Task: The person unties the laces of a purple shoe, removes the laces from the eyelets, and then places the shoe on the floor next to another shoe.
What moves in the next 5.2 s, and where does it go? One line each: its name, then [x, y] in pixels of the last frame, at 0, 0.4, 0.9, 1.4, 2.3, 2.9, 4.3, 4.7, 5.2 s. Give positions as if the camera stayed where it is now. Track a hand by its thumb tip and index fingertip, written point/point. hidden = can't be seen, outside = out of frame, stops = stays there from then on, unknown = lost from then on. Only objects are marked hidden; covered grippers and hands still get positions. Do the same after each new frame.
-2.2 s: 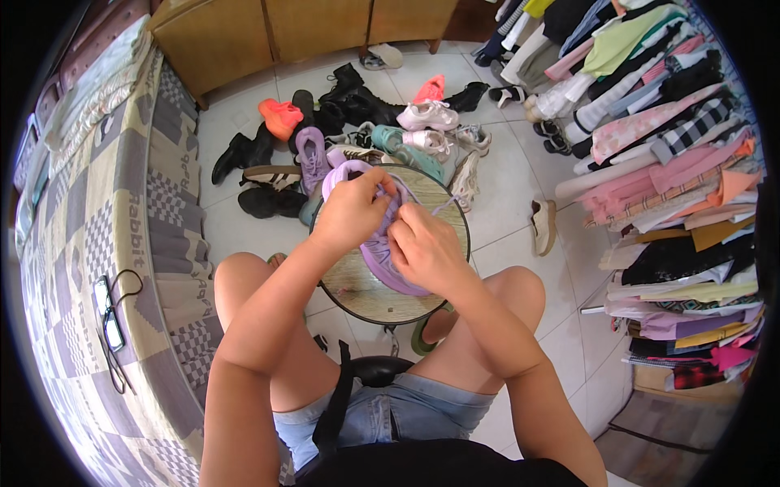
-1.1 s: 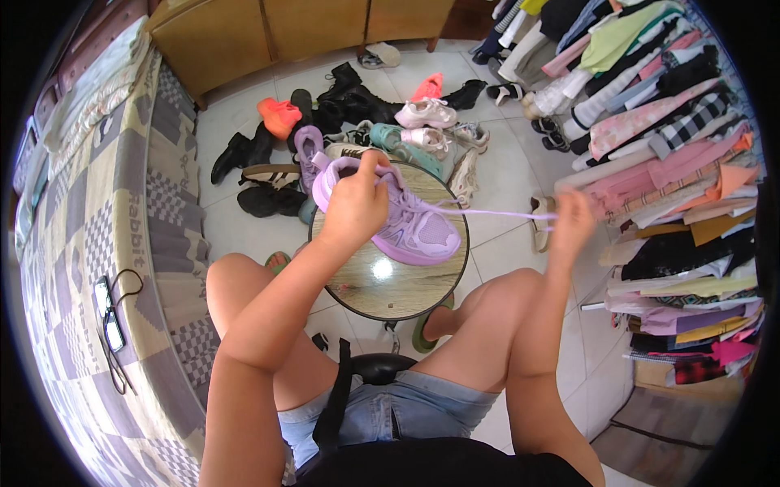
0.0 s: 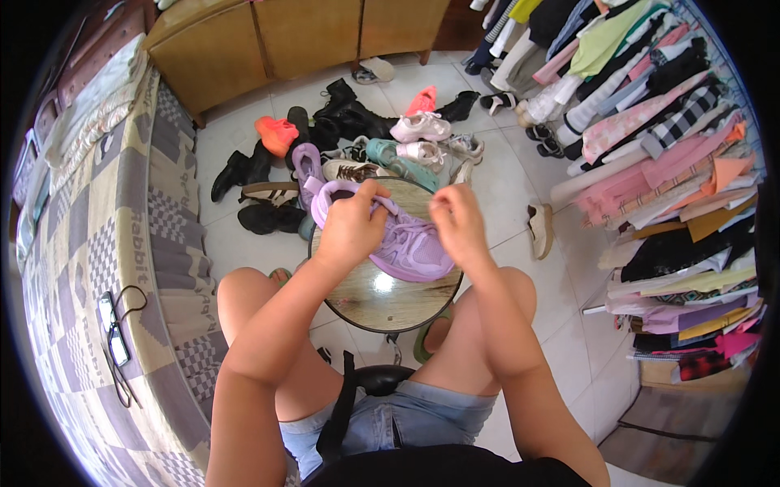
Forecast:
purple shoelace: [414, 226] [413, 224] [415, 225] [419, 224] [444, 211] [420, 223] [414, 213] [434, 215] [444, 221]
left hand: [381, 209]/[381, 193] [380, 208]/[379, 194] [380, 209]/[379, 196] [379, 212]/[380, 197] [380, 213]/[380, 197] [383, 229]/[392, 192] [389, 211]/[398, 187] stops
right hand: [431, 204]/[437, 205] [429, 203]/[435, 206] [440, 191]/[441, 194] [430, 194]/[436, 194] [504, 171]/[498, 178] [459, 202]/[464, 199] [451, 205]/[459, 204] [476, 192]/[473, 194] [504, 176]/[495, 189]

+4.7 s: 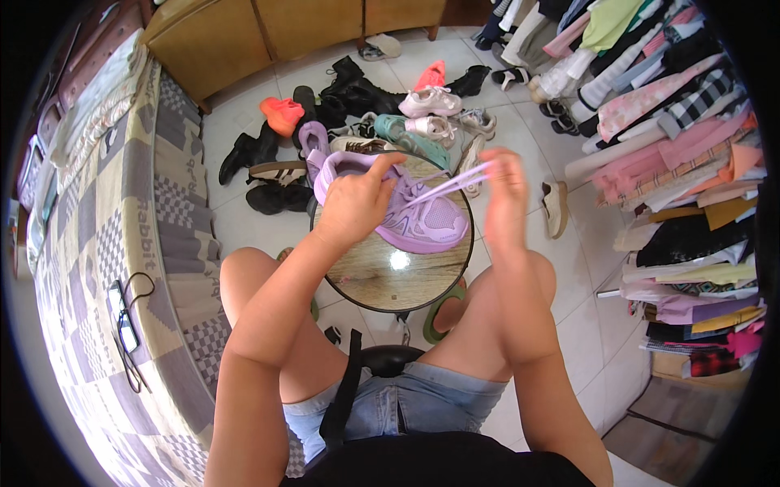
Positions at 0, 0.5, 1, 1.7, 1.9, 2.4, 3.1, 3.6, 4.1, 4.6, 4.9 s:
purple sneaker: [395, 207] [396, 205] [394, 210] [389, 210] [390, 212] [395, 209] [395, 209] [391, 212] [383, 201] [384, 195] [390, 188]
purple shoelace: [441, 190] [453, 197] [420, 220] [409, 224] [426, 202] [461, 199] [434, 214] [446, 209] [413, 214] [416, 201] [423, 189]
left hand: [393, 184]/[401, 158] [396, 186]/[404, 161] [393, 189]/[403, 165] [392, 186]/[400, 167] [392, 186]/[399, 168] [389, 186]/[397, 174] [390, 169]/[374, 176] [393, 179]/[385, 193] [381, 159]/[399, 174] stops
right hand: [485, 166]/[482, 167] [516, 150]/[507, 163] [440, 254]/[444, 251] [404, 223]/[412, 219] [482, 216]/[468, 222] [580, 163]/[571, 181] [454, 201]/[464, 219] [505, 190]/[511, 192] [413, 192]/[426, 185] [423, 197]/[432, 199] [438, 174]/[451, 171]

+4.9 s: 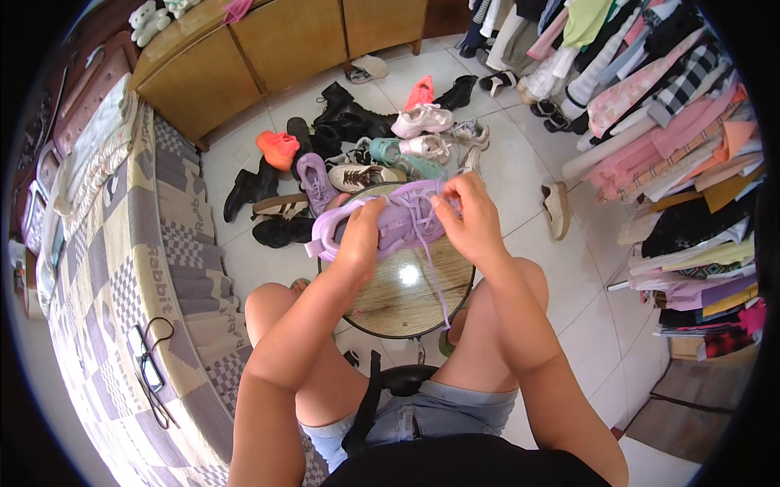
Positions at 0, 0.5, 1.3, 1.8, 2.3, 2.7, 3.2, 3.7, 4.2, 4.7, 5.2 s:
purple sneaker: [389, 220] [389, 217] [395, 233] [402, 239] [398, 231] [393, 226] [398, 232] [396, 230] [392, 237] [397, 243] [389, 243]
purple shoelace: [420, 219] [419, 213] [434, 234] [483, 223] [424, 218] [425, 239] [438, 234] [431, 222] [423, 227] [443, 216] [410, 238]
left hand: [378, 197]/[397, 203] [371, 201]/[388, 208] [386, 210]/[395, 220] [394, 213]/[400, 226] [399, 199]/[407, 215] [393, 200]/[399, 207] [400, 206]/[403, 217] [416, 229]/[399, 213] [415, 226]/[394, 214] [406, 226]/[389, 212] [406, 226]/[386, 218]
right hand: [434, 203]/[446, 198] [454, 178]/[463, 180] [466, 178]/[478, 179] [551, 161]/[545, 169] [429, 239]/[439, 229] [436, 279]/[452, 278] [461, 204]/[469, 207] [442, 230]/[438, 221] [427, 244]/[431, 239] [482, 202]/[490, 200] [413, 257]/[420, 245]

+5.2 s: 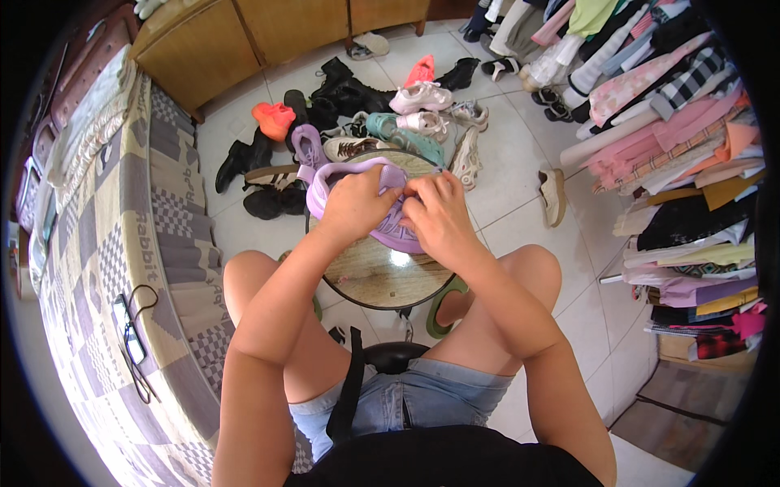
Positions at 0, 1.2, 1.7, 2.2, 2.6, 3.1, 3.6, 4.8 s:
purple sneaker: [380, 209] [386, 204] [385, 206] [385, 208] [385, 211] [386, 219] [382, 230] [396, 240]
purple shoelace: [402, 205] [464, 184] [405, 204] [444, 192] [413, 202] [419, 210] [470, 200] [503, 199]
left hand: [399, 192]/[378, 185] [396, 189]/[376, 179] [395, 192]/[376, 180] [398, 195]/[378, 183] [397, 200]/[379, 188] [400, 209]/[384, 196] [384, 222]/[379, 201] [408, 248]/[407, 230]
right hand: [404, 224]/[412, 212] [530, 151]/[530, 153] [409, 220]/[413, 210] [488, 163]/[498, 155] [420, 209]/[418, 195] [426, 208]/[439, 200] [568, 152]/[563, 160] [578, 170]/[565, 174]

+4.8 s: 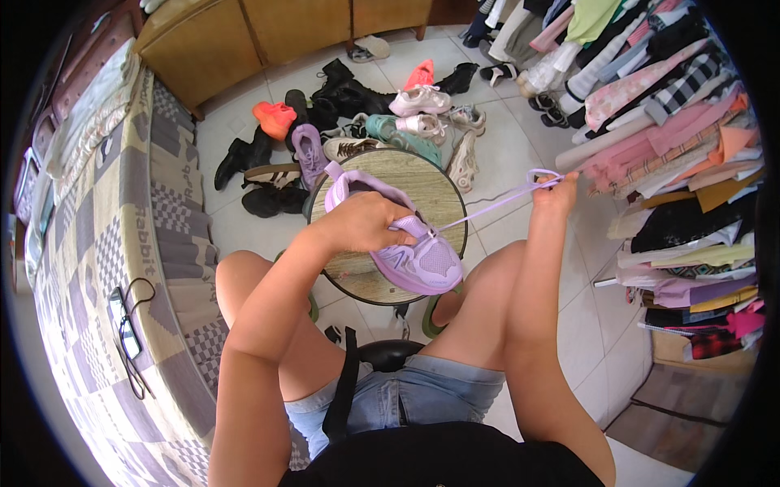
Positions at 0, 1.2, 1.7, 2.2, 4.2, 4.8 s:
purple sneaker: [396, 237] [390, 223] [394, 223] [399, 226] [419, 191] [512, 219]
purple shoelace: [500, 201] [439, 213] [443, 209] [497, 174] hidden hidden
left hand: [408, 245]/[407, 228] [418, 264]/[423, 232] [421, 265]/[424, 246] [424, 267]/[424, 250] [218, 260]/[216, 249] [297, 206]/[301, 199]
right hand: [574, 173]/[561, 177] [433, 225]/[444, 208] [434, 213]/[444, 212] [504, 156]/[506, 166] [425, 201]/[436, 185] [517, 209]/[526, 209]

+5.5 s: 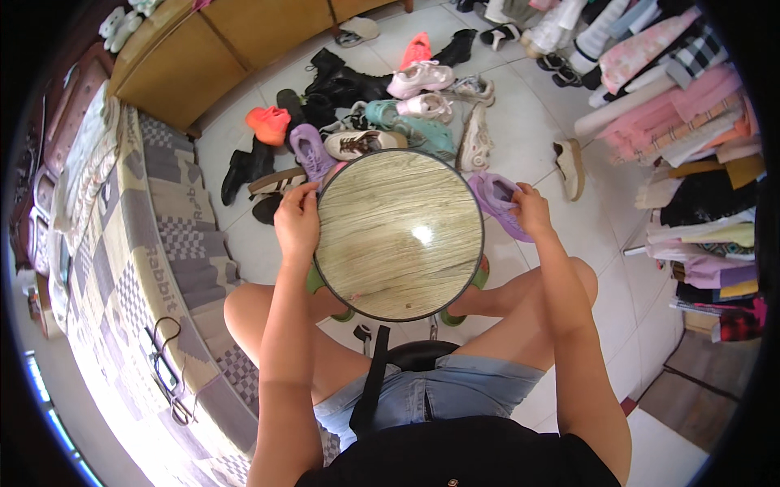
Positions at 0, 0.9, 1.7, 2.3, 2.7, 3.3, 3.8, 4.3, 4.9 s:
purple sneaker: [502, 205] [480, 219] stops
purple sneaker: [312, 152] [310, 155] [268, 154] [423, 297] [410, 289] [401, 296] [398, 290] [401, 279] [404, 270]
left hand: [310, 194]/[312, 187] [321, 183]/[308, 165] [186, 127]/[200, 133] [248, 164]/[286, 171] [347, 216]/[331, 190] [404, 245]/[392, 243] [292, 210]/[294, 195] [361, 229]/[365, 216] [390, 270]/[388, 254]
right hand: [511, 210]/[512, 200] [472, 198]/[467, 185] [453, 207]/[461, 192] [439, 218]/[435, 185] [450, 219]/[448, 206] [418, 269]/[426, 254] [417, 232]/[417, 223] [397, 266]/[395, 252] [469, 174]/[470, 154]

